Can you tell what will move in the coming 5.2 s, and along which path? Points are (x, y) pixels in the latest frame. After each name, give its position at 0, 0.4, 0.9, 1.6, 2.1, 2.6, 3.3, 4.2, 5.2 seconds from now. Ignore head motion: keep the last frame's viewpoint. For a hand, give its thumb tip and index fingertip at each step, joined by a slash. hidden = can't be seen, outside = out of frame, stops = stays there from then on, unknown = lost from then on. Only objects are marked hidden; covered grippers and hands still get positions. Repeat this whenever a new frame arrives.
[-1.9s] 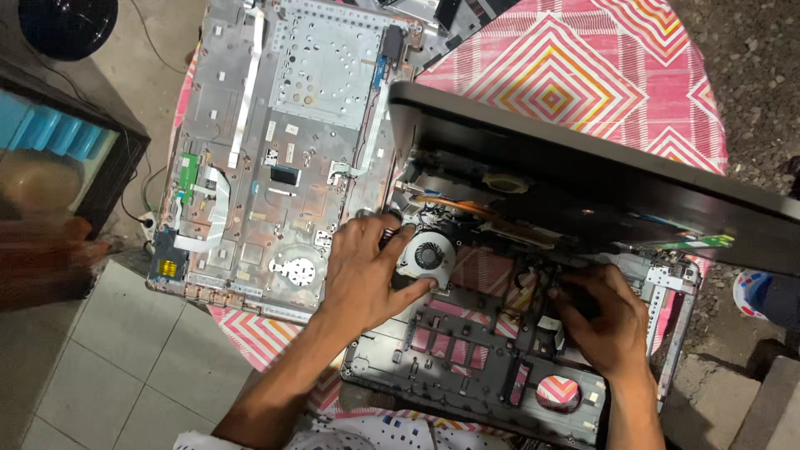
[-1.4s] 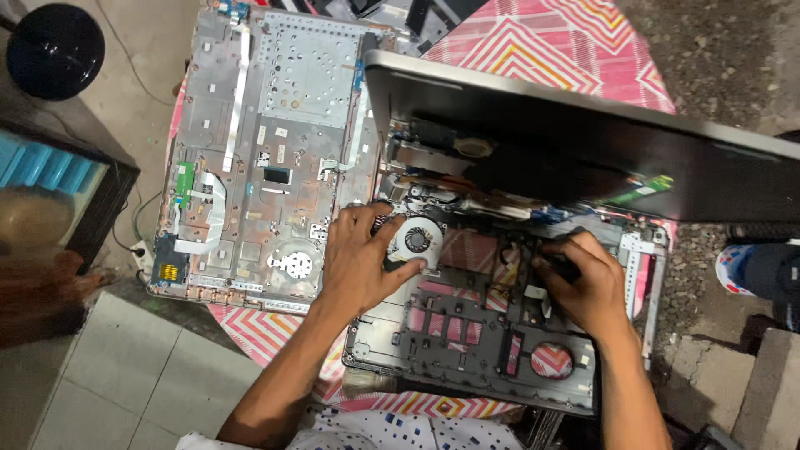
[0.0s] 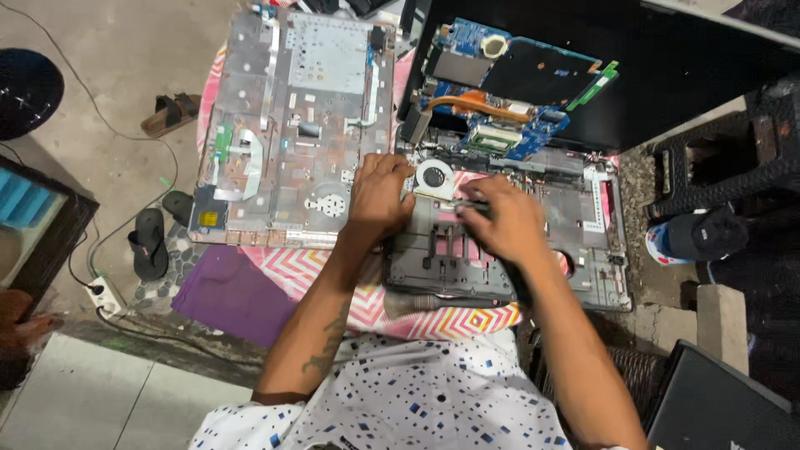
silver laptop cooling fan: (434, 177) (432, 178) (434, 178) (436, 176) (444, 170) (447, 172) (449, 147) (449, 149) (457, 175)
small dark screwdriver: (475, 206) hidden hidden (454, 208) (458, 210) hidden hidden hidden hidden
left hand: (413, 197)/(413, 175) (416, 196)/(416, 172) (412, 198)/(419, 170) (414, 201)/(427, 174) (433, 193)/(441, 169) (427, 177)/(433, 152) (426, 142)/(415, 97) (436, 147)/(425, 119) (463, 141)/(468, 140)
right hand: (463, 210)/(464, 191) (440, 208)/(438, 182) (443, 203)/(441, 183) (445, 201)/(443, 183) (446, 202)/(447, 185) (458, 185)/(469, 160) (458, 154)/(470, 146) (460, 154)/(471, 152) (468, 176)/(468, 163)

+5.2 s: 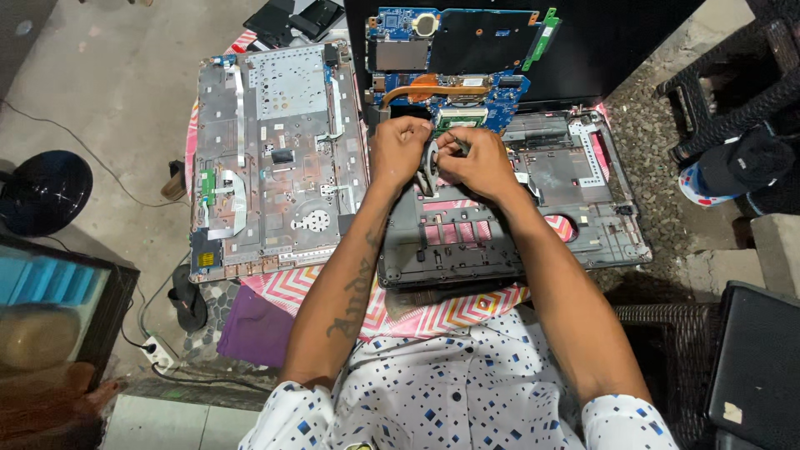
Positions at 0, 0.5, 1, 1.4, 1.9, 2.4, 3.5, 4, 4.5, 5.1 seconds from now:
small dark screwdriver: hidden hidden (466, 134) (462, 121) (460, 118) (460, 119) (463, 119) (460, 120) (463, 124) (461, 158)
left hand: (427, 128)/(432, 126) (432, 125)/(434, 120) (434, 125)/(434, 121) (437, 122)/(436, 120) (438, 118)/(436, 114) (436, 121)/(433, 114) (430, 124)/(434, 124) (433, 119)/(432, 112) (429, 124)/(426, 115) (377, 140)/(381, 137)
right hand: (440, 160)/(438, 147) (443, 154)/(441, 145) (446, 130)/(443, 123) (444, 117)/(442, 113) (440, 114)/(443, 114) (440, 111)/(444, 114) (439, 115)/(444, 114) (439, 113)/(444, 113) (447, 112)/(447, 114) (449, 167)/(464, 163)

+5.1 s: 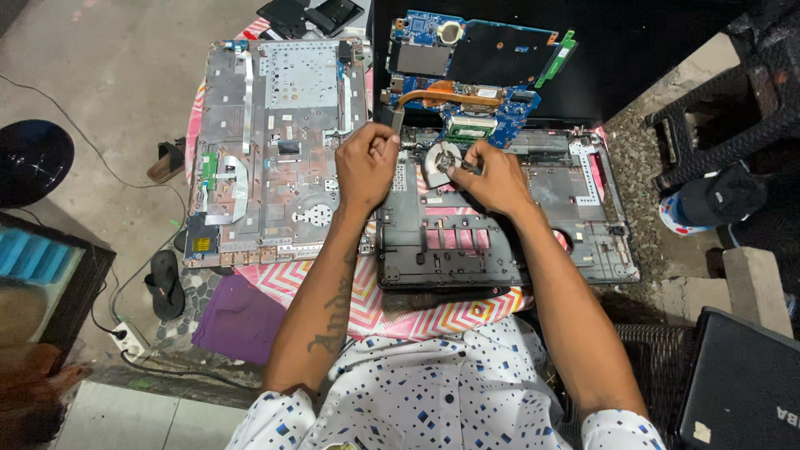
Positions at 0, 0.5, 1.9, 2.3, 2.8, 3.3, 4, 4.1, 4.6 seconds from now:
silver laptop cooling fan: (442, 162) (426, 163) (421, 139) (420, 139) (423, 140) stops
small dark screwdriver: (469, 166) hidden (449, 154) hidden hidden hidden hidden hidden hidden
left hand: (389, 141)/(393, 138) (437, 182)/(429, 151) (406, 149)/(400, 129) (404, 145)/(398, 127) (408, 145)/(377, 100) (411, 142)/(393, 115) (415, 127)/(413, 98) (413, 126)/(410, 95) (402, 129)/(401, 104)
right hand: (456, 174)/(471, 172) (438, 144)/(453, 152) (435, 143)/(443, 140) (417, 165)/(429, 117) (422, 165)/(427, 119) (418, 154)/(428, 116) (426, 156)/(439, 131) (474, 141)/(492, 124) (518, 134)/(533, 133)

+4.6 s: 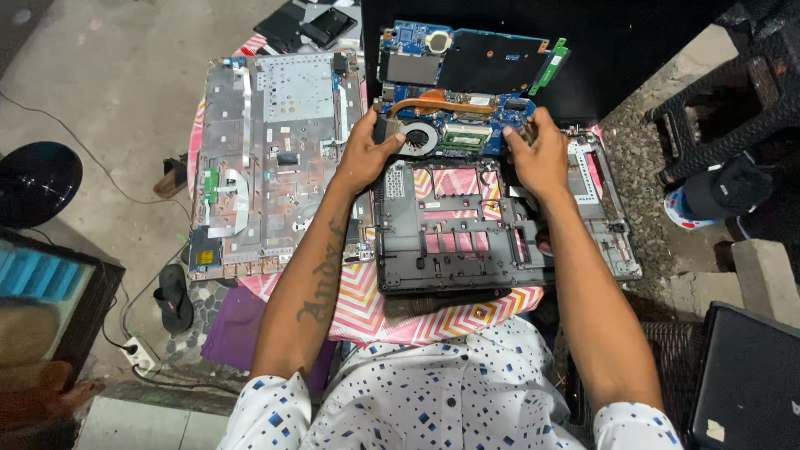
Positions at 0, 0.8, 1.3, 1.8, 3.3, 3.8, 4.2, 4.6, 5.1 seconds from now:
silver laptop cooling fan: (418, 139) (404, 147) (403, 148) (403, 151) stops
blue laptop motherboard: (465, 91) (448, 96) (446, 98) (447, 101) (445, 102) (447, 102) (448, 105) (448, 109) (451, 115)
small dark screwdriver: hidden hidden hidden hidden (446, 152) (556, 93) (548, 96) (548, 99) (555, 104)
left hand: (394, 134)/(392, 110) (385, 143)/(382, 124) (389, 141)/(384, 122) (391, 145)/(389, 128) (391, 148)/(384, 120) (389, 147)/(382, 116) (389, 148)/(385, 120) (392, 150)/(386, 133) (392, 152)/(390, 131)
right hand: (509, 134)/(524, 132) (498, 135)/(511, 128) (494, 130)/(513, 137) (499, 136)/(509, 134) (442, 145)/(442, 142) (531, 87)/(559, 57) (521, 87)/(538, 61) (519, 89)/(533, 76) (521, 90)/(536, 80)

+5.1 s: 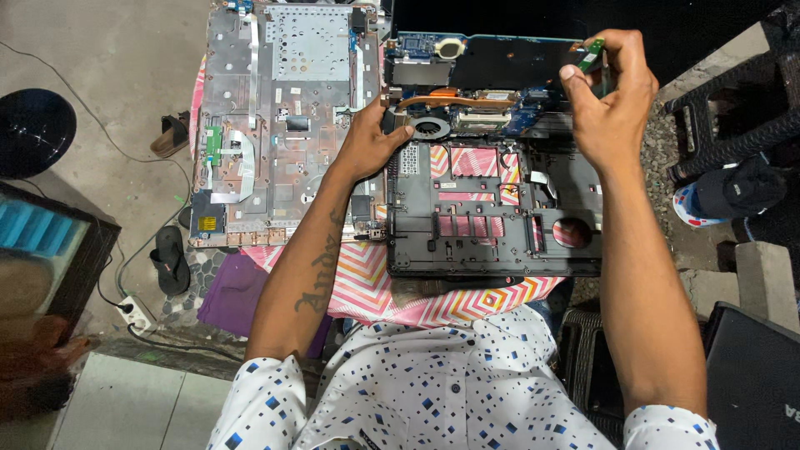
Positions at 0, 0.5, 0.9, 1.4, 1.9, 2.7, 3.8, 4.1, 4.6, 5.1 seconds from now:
silver laptop cooling fan: (428, 127) (431, 135) (435, 136) (433, 148) (435, 155) (435, 137) (434, 144) (431, 146) stops
blue laptop motherboard: (482, 87) (491, 107) (493, 116) (495, 121) (497, 125) (489, 154) (492, 154) (493, 152) (486, 151) (491, 155)
left hand: (412, 124)/(411, 101) (417, 135)/(396, 95) (419, 138)/(414, 125) (411, 155)/(411, 132) (427, 179)/(419, 120) (406, 177)/(428, 137) (421, 177)/(421, 154) (386, 172)/(425, 143) (387, 160)/(430, 141) (429, 179)/(442, 142)
right hand: (567, 64)/(586, 53) (575, 96)/(594, 88) (578, 106)/(597, 100) (579, 111)/(599, 102) (577, 116)/(598, 108) (568, 153)/(569, 149) (584, 151)/(572, 139) (581, 146)/(576, 135) (580, 145)/(572, 134) (580, 149)/(572, 142)

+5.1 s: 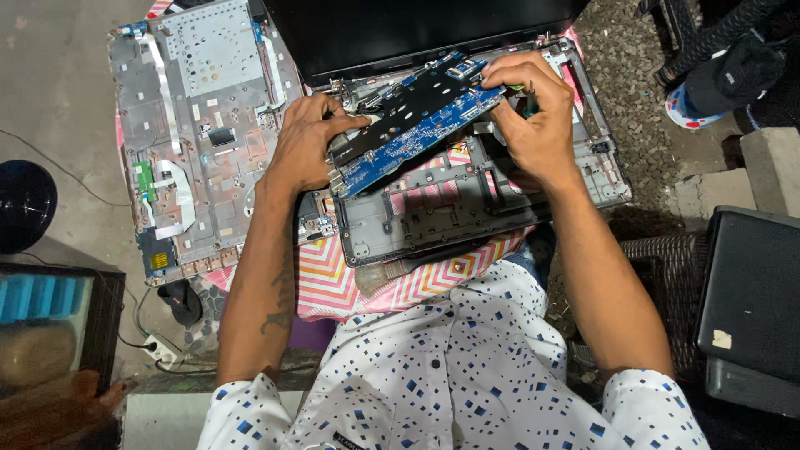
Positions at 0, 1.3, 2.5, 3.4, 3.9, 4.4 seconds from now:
silver laptop cooling fan: (355, 129) (362, 126) (378, 138) (367, 138) (367, 140) (364, 123)
blue laptop motherboard: (414, 121) (419, 125) (424, 170) (419, 165) (418, 162) (414, 154)
left hand: (365, 161)/(370, 119) (362, 167)/(359, 129) (380, 154)/(381, 130) (362, 157)/(352, 119) (368, 156)/(357, 122) (341, 153)/(322, 138)
right hand: (495, 91)/(483, 86) (498, 99)/(491, 87) (505, 198)/(491, 183) (488, 204)/(484, 171) (466, 193)/(480, 171) (466, 182)/(482, 164)

